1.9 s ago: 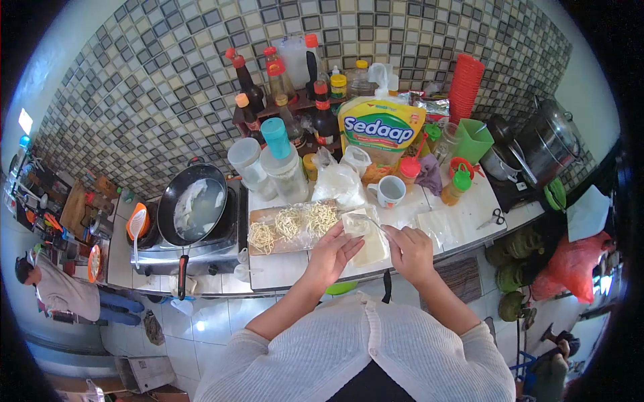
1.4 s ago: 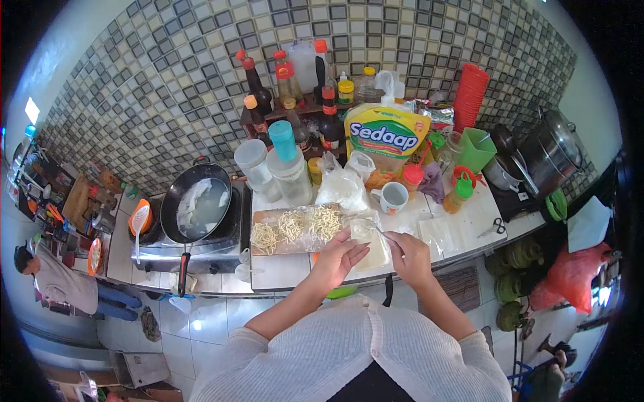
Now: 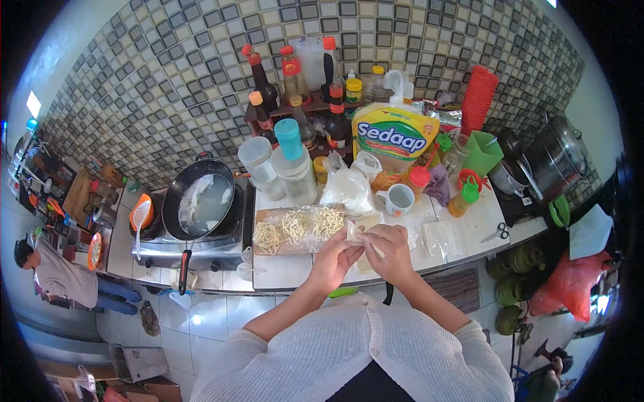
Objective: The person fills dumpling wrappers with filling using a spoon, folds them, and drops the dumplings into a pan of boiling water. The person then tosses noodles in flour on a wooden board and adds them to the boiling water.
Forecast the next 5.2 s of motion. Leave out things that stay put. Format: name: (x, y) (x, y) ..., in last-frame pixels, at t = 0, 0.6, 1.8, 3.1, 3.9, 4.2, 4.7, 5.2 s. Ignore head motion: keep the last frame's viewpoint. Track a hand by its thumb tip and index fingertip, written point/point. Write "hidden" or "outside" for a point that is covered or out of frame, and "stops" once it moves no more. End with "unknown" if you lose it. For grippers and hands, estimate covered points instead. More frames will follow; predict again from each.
dumpling wrapper with filling: (357, 234) (341, 239) (189, 215) stops
left hand: (350, 241)/(354, 223) (331, 238)/(324, 215) (113, 234)/(121, 237) (270, 250)/(275, 238) (270, 249)/(267, 240) (270, 245)/(267, 239) stops
right hand: (368, 246)/(363, 237) (353, 249)/(343, 238) (342, 232)/(337, 226) (284, 232)/(284, 214) (276, 222)/(278, 215) (280, 222)/(282, 216) (297, 213)/(299, 197) (308, 218)/(314, 209)

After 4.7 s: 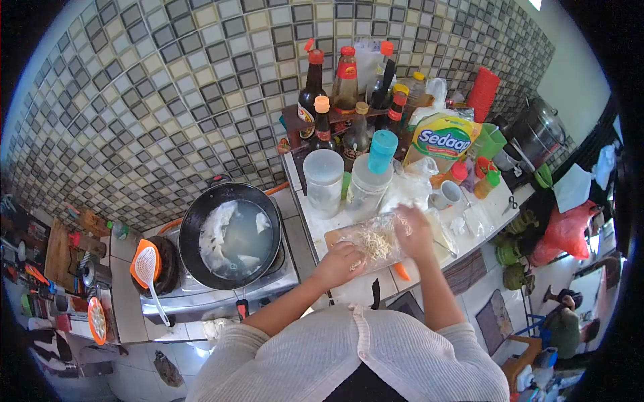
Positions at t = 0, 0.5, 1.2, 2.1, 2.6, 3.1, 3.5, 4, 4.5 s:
left hand: (363, 266)/(362, 259) (364, 265)/(363, 260) (364, 266)/(364, 261) (368, 268)/(362, 261) (370, 267)/(361, 262) (369, 262)/(361, 259) (367, 265)/(362, 261) (368, 263)/(361, 260) (352, 250)/(354, 240)
right hand: (393, 227)/(392, 211) (389, 230)/(391, 219) (386, 227)/(388, 217) (388, 228)/(392, 222) (391, 227)/(393, 224) (392, 225)/(394, 221) (405, 213)/(405, 212) (391, 227)/(391, 217) (411, 211)/(405, 204)

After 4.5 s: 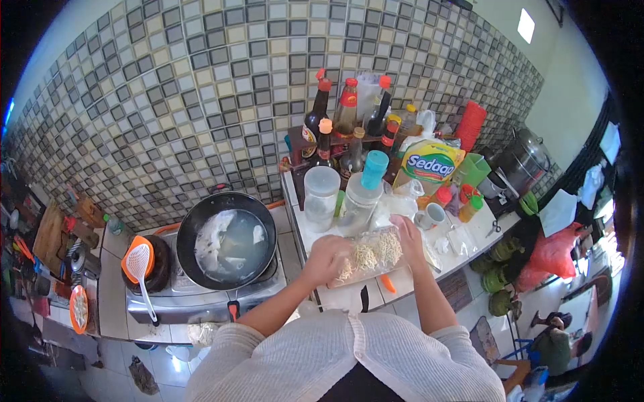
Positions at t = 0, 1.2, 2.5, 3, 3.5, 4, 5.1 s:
bundle of raw noodles: (342, 269) (338, 265) (338, 265) (338, 265) (338, 265) (336, 264) (353, 250)
left hand: (344, 255)/(346, 246) (318, 283)/(314, 281) (209, 307)/(205, 306) (187, 324)/(187, 322) (210, 295)/(212, 297) (216, 286)/(220, 284) (198, 294)/(203, 291)
right hand: (398, 223)/(393, 219) (399, 249)/(395, 246) (373, 264)/(373, 260) (296, 289)/(296, 291) (369, 270)/(371, 269) (325, 274)/(329, 258) (339, 246)/(343, 246)

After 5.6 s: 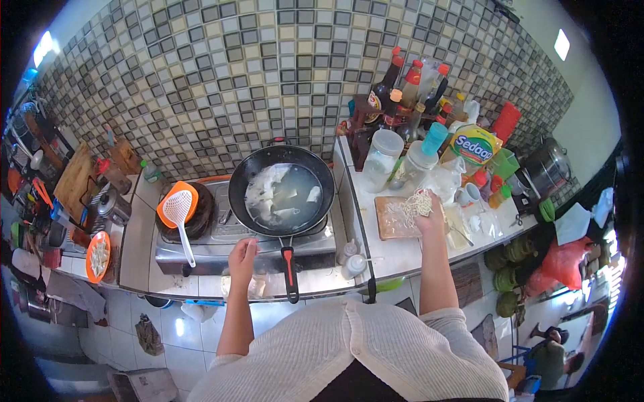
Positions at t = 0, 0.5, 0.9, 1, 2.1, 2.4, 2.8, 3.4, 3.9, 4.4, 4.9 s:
bundle of raw noodles: (419, 205) (426, 206) (427, 207) (427, 207) (403, 208) (407, 212) (408, 209) (392, 214) (392, 214) (392, 214) (386, 215)
left hand: (253, 242)/(257, 241) (257, 241)/(260, 237) (263, 255)/(262, 251) (265, 256)/(264, 254) (251, 258)/(262, 258) (249, 258)/(259, 258) (252, 257)/(262, 257) (249, 258)/(261, 258) (259, 247)/(270, 249) (251, 255)/(263, 255) (250, 259)/(261, 260)
right hand: (430, 191)/(426, 190) (436, 196)/(431, 193) (436, 196)/(431, 194) (436, 197)/(431, 194) (412, 194)/(408, 193) (417, 198)/(414, 196) (406, 196)/(405, 198) (400, 214)/(405, 210) (394, 240)/(400, 239) (402, 212)/(407, 209) (381, 212)/(382, 203)

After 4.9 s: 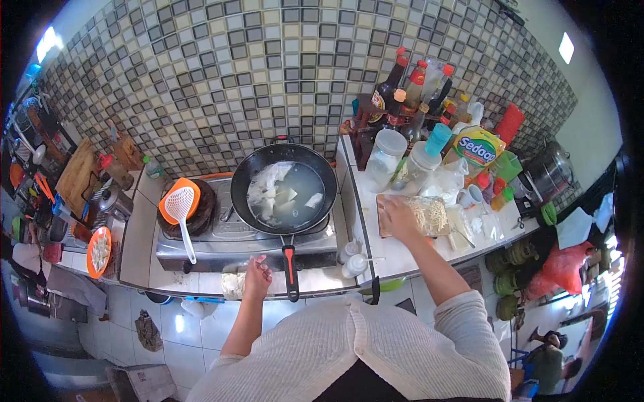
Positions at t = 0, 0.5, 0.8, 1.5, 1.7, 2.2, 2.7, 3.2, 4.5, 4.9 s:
bundle of raw noodles: (388, 215) (390, 213) (391, 214) (395, 218) (396, 220) (402, 220) (408, 222) (405, 223) (406, 220) (401, 220)
left hand: (251, 257)/(262, 258) (252, 256)/(264, 257) (254, 258)/(264, 259) (260, 258)/(269, 260) (256, 253)/(263, 254) (246, 232)/(253, 228) (415, 231)/(414, 214) (420, 227)/(417, 213) (417, 204)/(417, 199) (413, 215)/(409, 214)
right hand: (383, 212)/(384, 203) (384, 209)/(388, 200) (386, 212)/(389, 206) (387, 214)/(391, 204) (389, 214)/(390, 208) (415, 202)/(415, 196) (414, 215)/(416, 208) (436, 201)/(434, 193) (478, 203)/(475, 204) (474, 204)/(471, 205)

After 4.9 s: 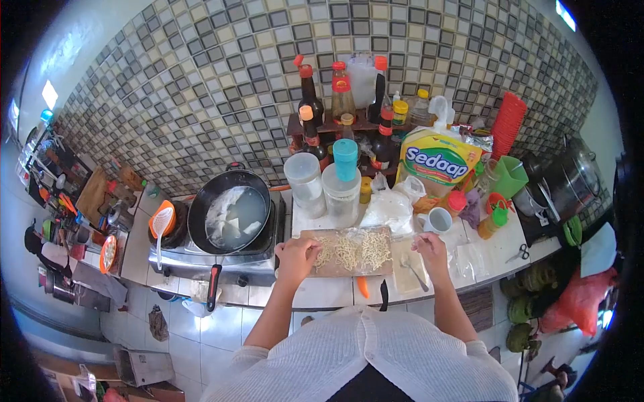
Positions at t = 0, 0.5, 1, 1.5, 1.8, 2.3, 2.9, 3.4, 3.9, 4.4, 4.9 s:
small metal spoon: (414, 273) (414, 273) (412, 270) (413, 263) (412, 256) (409, 269) stops
left hand: (319, 250)/(316, 248) (337, 254)/(333, 252) (312, 263)/(314, 260) (304, 261)/(306, 257) (292, 264)/(296, 263) (262, 264)/(265, 260) (181, 257)/(183, 251) (193, 266)/(196, 264) (245, 282)/(255, 287) stops
right hand: (417, 239)/(415, 240) (414, 248)/(414, 250) (416, 278)/(423, 277) (425, 266)/(428, 266) (422, 270)/(424, 269) (418, 261)/(418, 260) (341, 269)/(343, 270) (283, 281)/(284, 280) (289, 278)/(290, 279) stops

